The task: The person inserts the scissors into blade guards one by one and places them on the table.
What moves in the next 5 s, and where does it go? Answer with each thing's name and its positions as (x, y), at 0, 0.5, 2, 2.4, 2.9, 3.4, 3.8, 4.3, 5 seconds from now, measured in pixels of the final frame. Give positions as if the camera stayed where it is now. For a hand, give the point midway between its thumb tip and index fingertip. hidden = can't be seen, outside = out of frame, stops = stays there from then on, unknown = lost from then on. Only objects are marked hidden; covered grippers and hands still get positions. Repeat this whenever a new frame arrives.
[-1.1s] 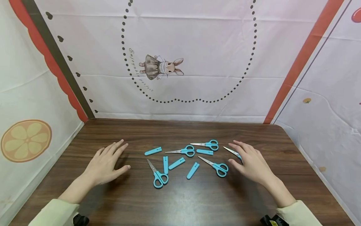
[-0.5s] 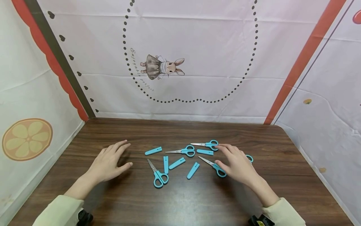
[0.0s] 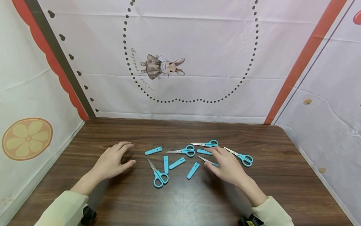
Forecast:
left hand: (131, 154) (138, 153) (149, 152) (150, 153) (150, 154) (150, 154) (148, 153) (145, 154) (144, 154)
right hand: (203, 157) (189, 162) (159, 180) (157, 180) (156, 183) (155, 182) (156, 182) (157, 183) (159, 181)

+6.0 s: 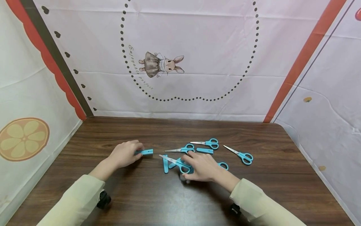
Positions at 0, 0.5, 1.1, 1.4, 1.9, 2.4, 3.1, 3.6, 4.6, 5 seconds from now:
blue-handled scissors: (176, 163) (185, 159) (187, 161) (188, 162) (187, 160) (185, 160) (186, 158) (188, 157) stops
blue blade guard: (145, 152) (150, 151) (160, 154) (161, 154) (165, 156) (169, 158) (173, 157) (175, 157) stops
left hand: (140, 155) (145, 153) (155, 156) (156, 156) (160, 158) (164, 159) (167, 159) (169, 159) (171, 157) (174, 158)
right hand: (180, 168) (188, 164) (191, 167) (191, 167) (191, 164) (190, 161) (192, 160) (192, 158) stops

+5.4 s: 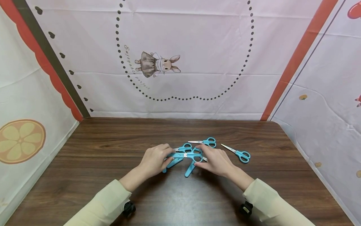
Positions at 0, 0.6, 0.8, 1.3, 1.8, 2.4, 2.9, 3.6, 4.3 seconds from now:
blue-handled scissors: (188, 155) (187, 155) (187, 154) (187, 153) (187, 153) (187, 154) (183, 157) (175, 157) (163, 157)
blue blade guard: (177, 155) (177, 154) (177, 154) (178, 153) (178, 153) (178, 154) (174, 157) (165, 158) (152, 157)
left hand: (173, 156) (173, 156) (173, 155) (173, 153) (175, 153) (175, 155) (171, 159) (158, 160) (145, 159)
right hand: (193, 156) (191, 156) (191, 156) (191, 154) (191, 155) (191, 156) (188, 157) (180, 158) (168, 158)

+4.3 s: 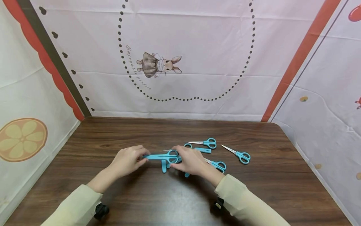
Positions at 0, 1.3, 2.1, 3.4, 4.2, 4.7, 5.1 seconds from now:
blue-handled scissors: (163, 157) (146, 161) (141, 162) stops
blue blade guard: (153, 157) (135, 160) (131, 163) stops
left hand: (146, 159) (128, 162) (123, 165) (123, 165) (124, 162) (130, 163) (138, 165)
right hand: (168, 158) (151, 161) (147, 164) (146, 162) (150, 156) (159, 152) (169, 148)

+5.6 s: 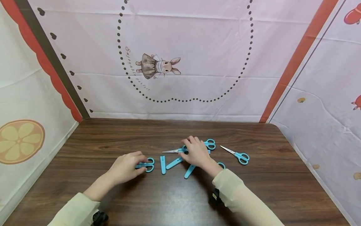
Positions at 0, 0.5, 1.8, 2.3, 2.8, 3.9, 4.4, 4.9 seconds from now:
blue-handled scissors: (179, 151) (179, 151) (179, 151) (181, 146) (184, 143) (187, 144) (189, 145) (192, 147)
blue blade guard: (163, 165) (163, 165) (163, 165) (163, 164) (164, 164) (166, 162) (167, 158) (165, 156)
left hand: (145, 168) (150, 168) (159, 169) (159, 170) (161, 170) (158, 168) (158, 162) (157, 157)
right hand: (178, 148) (182, 149) (183, 151) (185, 147) (187, 143) (191, 142) (193, 143) (196, 146)

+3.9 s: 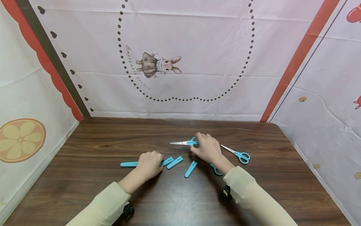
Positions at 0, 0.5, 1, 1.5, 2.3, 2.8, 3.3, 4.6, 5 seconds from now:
blue-handled scissors: (188, 143) (189, 144) (192, 146) (194, 148) (194, 150) (193, 151) (190, 152) stops
blue blade guard: (166, 161) (167, 157) (165, 155) (166, 150) (169, 151) (171, 152) (175, 153) stops
left hand: (158, 167) (159, 161) (158, 156) (159, 152) (162, 152) (165, 154) (168, 155) (171, 155) (171, 155)
right hand: (191, 142) (193, 142) (196, 145) (198, 146) (199, 148) (197, 149) (195, 151) stops

